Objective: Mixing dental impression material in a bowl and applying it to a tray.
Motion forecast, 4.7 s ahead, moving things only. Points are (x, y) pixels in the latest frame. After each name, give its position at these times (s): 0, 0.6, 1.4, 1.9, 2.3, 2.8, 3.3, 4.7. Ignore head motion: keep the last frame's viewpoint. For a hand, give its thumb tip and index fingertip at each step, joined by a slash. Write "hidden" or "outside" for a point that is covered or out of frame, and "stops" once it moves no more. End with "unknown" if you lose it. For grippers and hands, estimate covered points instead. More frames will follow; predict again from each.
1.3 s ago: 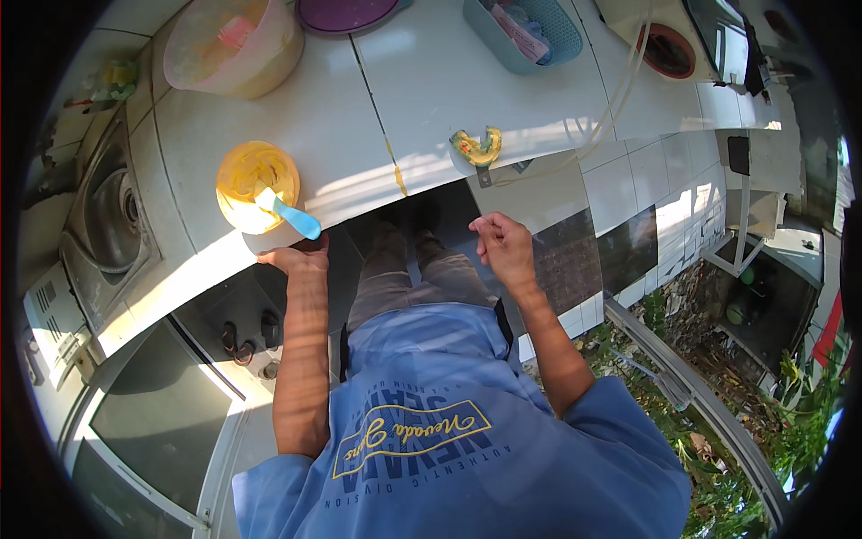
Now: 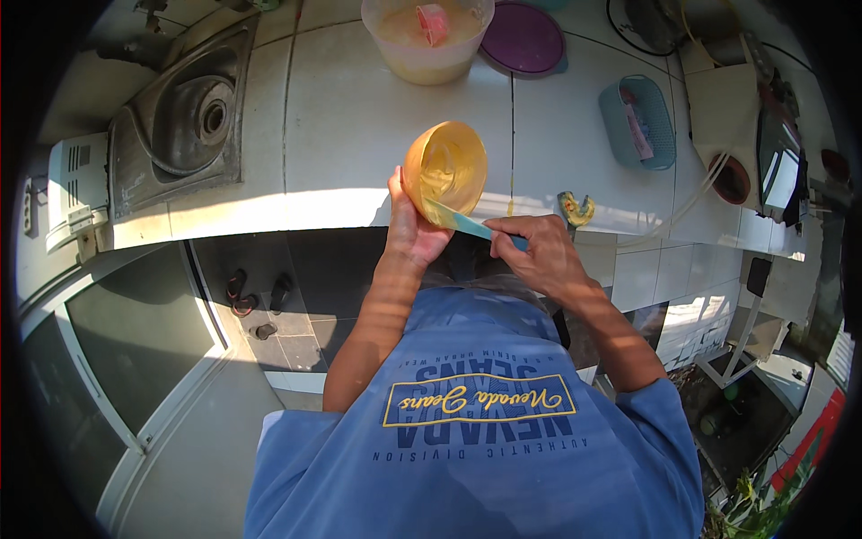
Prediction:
yellow mixing bowl: (446, 174) (454, 169) (518, 199) (451, 208) (442, 219) (438, 225) (452, 221) (549, 192)
blue mixing spatula: (474, 228) (489, 230) (557, 254) (586, 233) (583, 227) (581, 226) (592, 237) (577, 258)
left hand: (403, 164)/(441, 156) (415, 163)/(443, 143) (487, 176)/(515, 173) (424, 196)/(449, 186) (410, 212)/(438, 197) (408, 218)/(435, 201) (415, 210)/(447, 196) (512, 147)/(542, 149)
right hand: (500, 238)/(488, 219) (523, 270)/(525, 235) (590, 267)/(579, 257) (601, 253)/(603, 240) (597, 252)/(600, 238) (595, 251)/(598, 237) (609, 260)/(611, 245) (608, 287)/(611, 261)

